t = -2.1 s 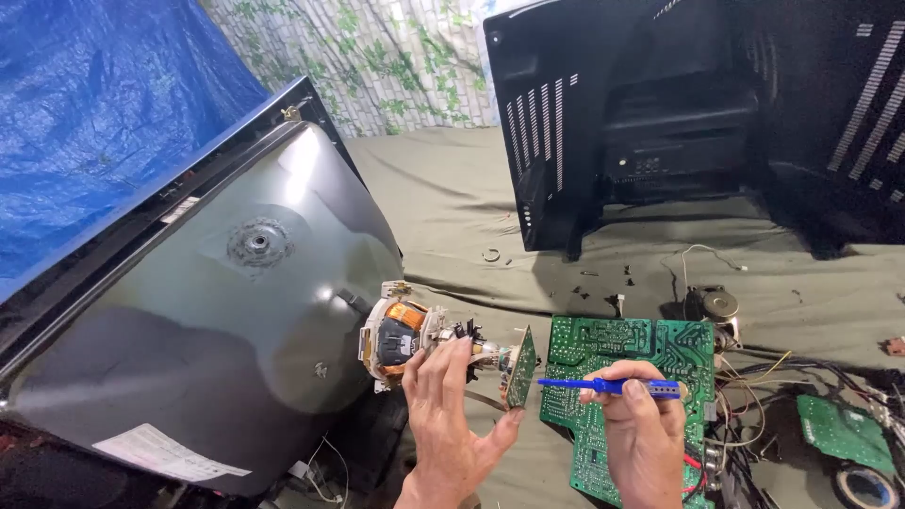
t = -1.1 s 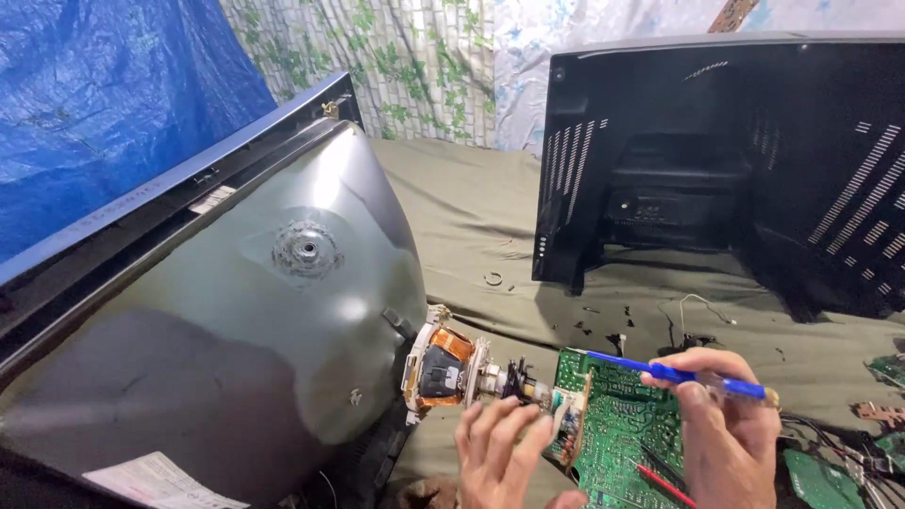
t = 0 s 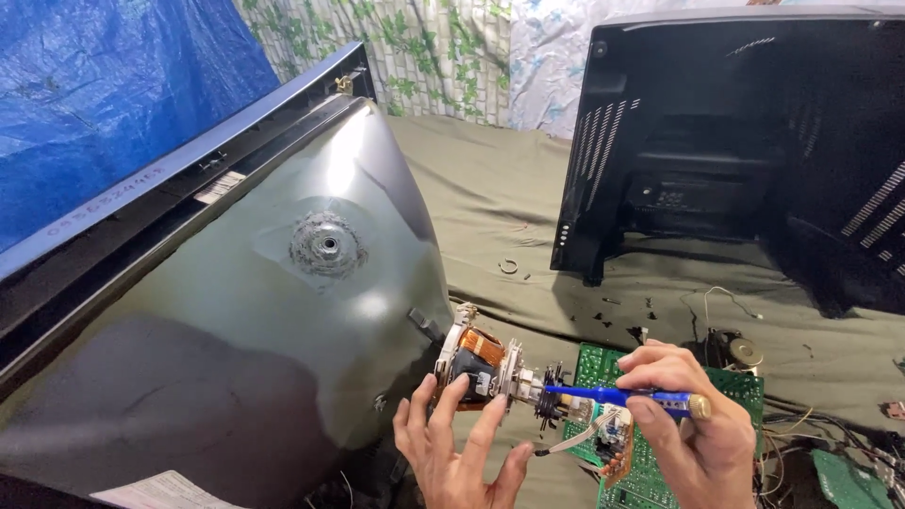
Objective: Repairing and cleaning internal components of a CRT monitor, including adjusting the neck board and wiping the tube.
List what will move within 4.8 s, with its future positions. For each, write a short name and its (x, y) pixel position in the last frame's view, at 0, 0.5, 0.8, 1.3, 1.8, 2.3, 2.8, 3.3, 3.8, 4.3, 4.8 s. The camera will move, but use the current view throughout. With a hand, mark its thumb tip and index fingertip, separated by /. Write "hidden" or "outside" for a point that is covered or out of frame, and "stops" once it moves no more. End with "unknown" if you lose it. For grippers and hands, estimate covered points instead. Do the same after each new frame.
blue tester screwdriver: (622, 397) (623, 383) (681, 381) (654, 346) (661, 357) (629, 334) (615, 350) (607, 354) (627, 352) (619, 373) (616, 381)
left hand: (528, 444)/(504, 403) (521, 433)/(514, 410) (519, 431)/(513, 407) (527, 417)/(523, 390) (568, 386)/(570, 365) (548, 381)/(533, 350) (530, 375)/(529, 354) (533, 378)/(528, 354) (528, 387)/(515, 361) (528, 396)/(518, 370) (524, 396)/(517, 365)
right hand: (635, 396)/(626, 390) (633, 384)/(620, 377) (713, 375)/(686, 367) (679, 352)/(663, 338) (690, 350)/(664, 348) (654, 326)/(639, 322) (638, 346)/(624, 340) (632, 356)/(616, 346) (657, 355)/(638, 339) (640, 370)/(626, 366) (635, 387)/(623, 372)

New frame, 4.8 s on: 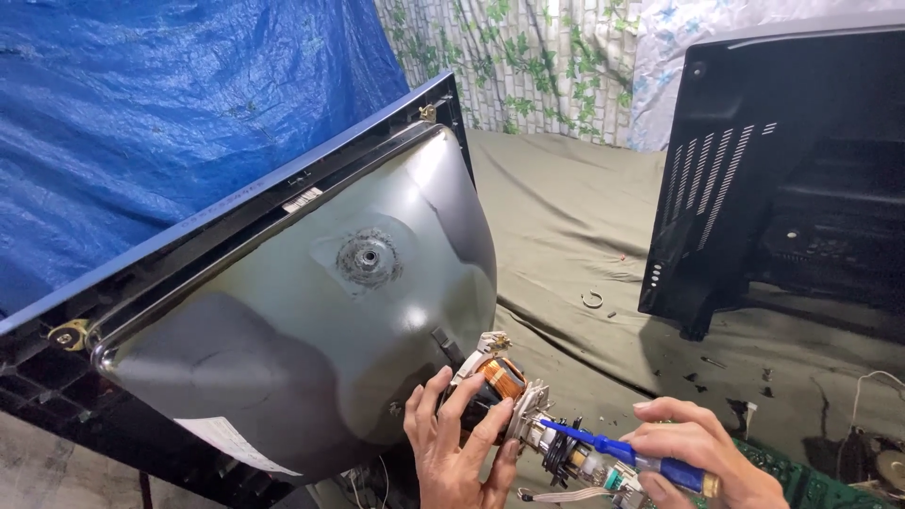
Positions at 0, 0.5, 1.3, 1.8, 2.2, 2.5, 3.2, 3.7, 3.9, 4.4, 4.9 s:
blue tester screwdriver: (622, 451) (657, 425) (601, 375) (606, 378) (569, 411) (536, 415) (523, 415) (539, 406) (536, 405) (537, 421) (514, 428)
left hand: (509, 437)/(510, 404) (513, 437)/(515, 406) (484, 373)/(488, 341) (478, 371)/(490, 342) (446, 399)/(452, 370) (437, 398)/(442, 370) (435, 402)/(440, 373) (438, 401)/(444, 374) (439, 399)/(444, 374) (431, 408)/(431, 376) (423, 414)/(429, 387)
right hand: (644, 465)/(633, 443) (687, 440)/(673, 420) (634, 393)/(620, 373) (651, 395)/(623, 377) (594, 435)/(582, 405) (562, 444)/(551, 412) (554, 431)/(542, 412) (567, 426)/(556, 401) (559, 427)/(550, 399) (572, 434)/(554, 420) (536, 451)/(525, 423)

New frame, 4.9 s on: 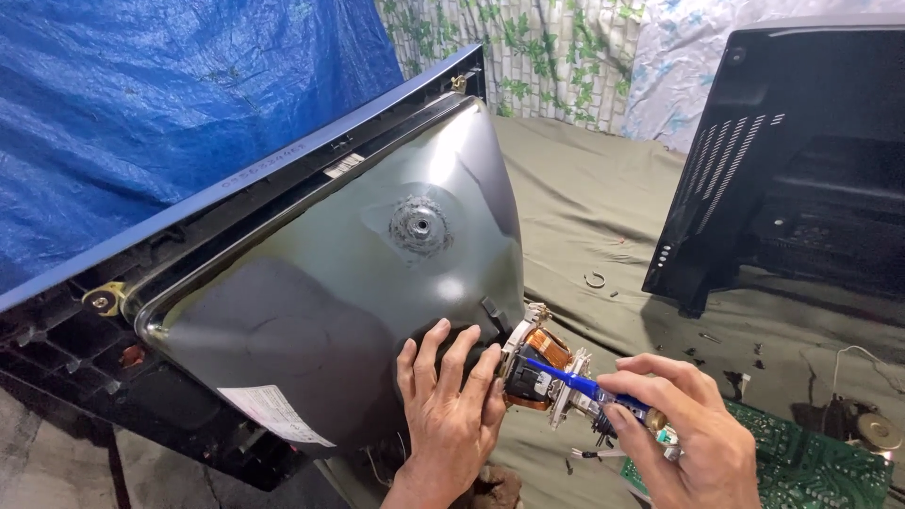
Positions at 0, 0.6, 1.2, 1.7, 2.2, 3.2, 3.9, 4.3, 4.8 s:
blue tester screwdriver: (590, 387) (585, 401) (579, 408) (597, 438) (576, 435) (571, 440) (623, 438) (624, 440) (617, 401)
left hand: (494, 377)/(497, 351) (489, 384)/(496, 352) (488, 386)/(497, 354) (498, 390)/(502, 362) (496, 390)/(504, 361) (490, 391)/(500, 363) (496, 397)/(500, 362) stops
right hand: (613, 407)/(601, 382) (613, 419)/(599, 396) (611, 436)/(589, 410) (620, 457)/(610, 433) (591, 458)/(589, 436) (582, 460)/(581, 435) (651, 448)/(641, 426) (650, 450)/(640, 430) (638, 424)/(630, 403)

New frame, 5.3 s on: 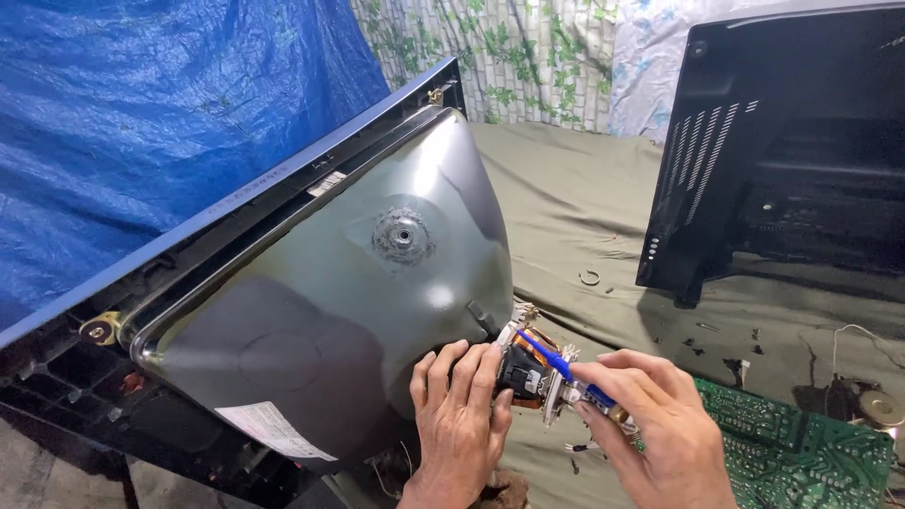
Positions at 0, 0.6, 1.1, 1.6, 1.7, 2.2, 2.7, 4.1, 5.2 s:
blue tester screwdriver: (571, 373) (623, 350) (624, 324) (611, 325) (609, 328) (602, 334) (608, 336) stops
left hand: (504, 387)/(496, 347) (505, 378)/(502, 343) (516, 364)/(515, 330) (522, 354)/(529, 332) (520, 356)/(528, 334) (519, 351)/(528, 331) (519, 351)/(529, 331) (521, 352)/(530, 331) (511, 356)/(526, 331)
right hand: (581, 408)/(577, 369) (658, 381)/(642, 346) (655, 331)/(648, 319) (644, 325)/(629, 319) (640, 327)/(626, 322) (634, 336)/(618, 327) (637, 340)/(623, 330) (641, 345)/(628, 342) (641, 336)/(625, 331)

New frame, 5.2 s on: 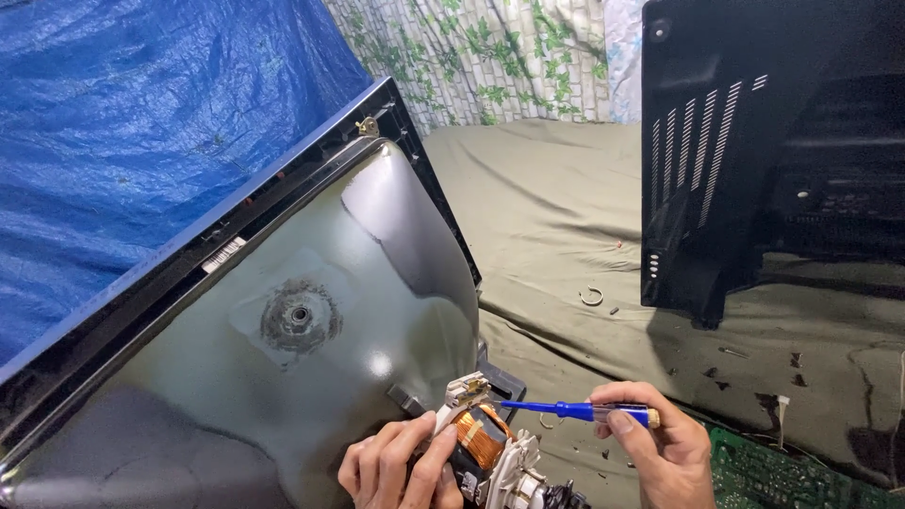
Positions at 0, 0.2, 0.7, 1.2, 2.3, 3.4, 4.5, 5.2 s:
blue tester screwdriver: (577, 410) (573, 410) (582, 413) (575, 421) (590, 460) outside outside outside
left hand: (432, 462)/(451, 427) (434, 461)/(454, 427) (433, 462)/(454, 427) (441, 464)/(455, 429) outside/(406, 478) outside outside outside
right hand: (615, 412)/(597, 402) (611, 412)/(593, 405) (619, 405)/(597, 405) (613, 424)/(589, 411) (638, 498)/(616, 456) outside outside outside

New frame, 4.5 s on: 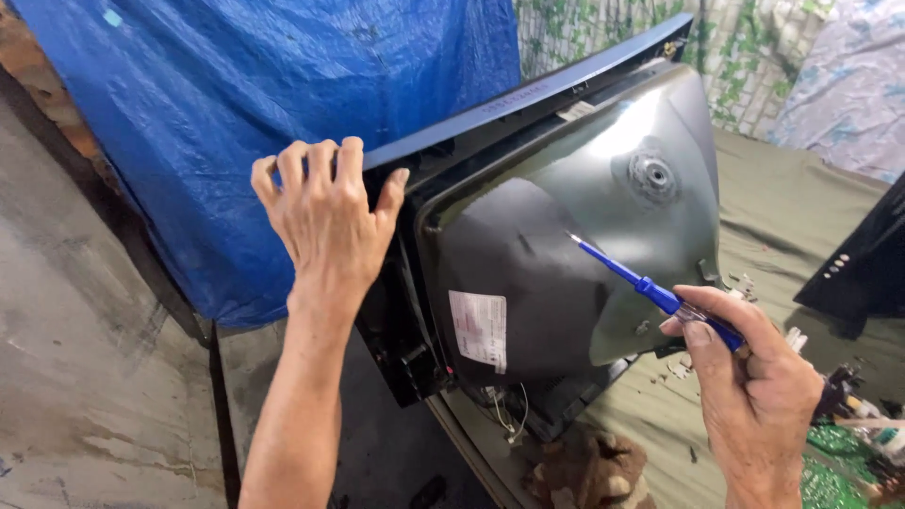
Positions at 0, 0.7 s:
blue tester screwdriver: (658, 294) (655, 431)
left hand: (401, 167)/(355, 152) (429, 295)/(405, 263)
right hand: (696, 319)/(686, 291) (681, 467)/(666, 442)

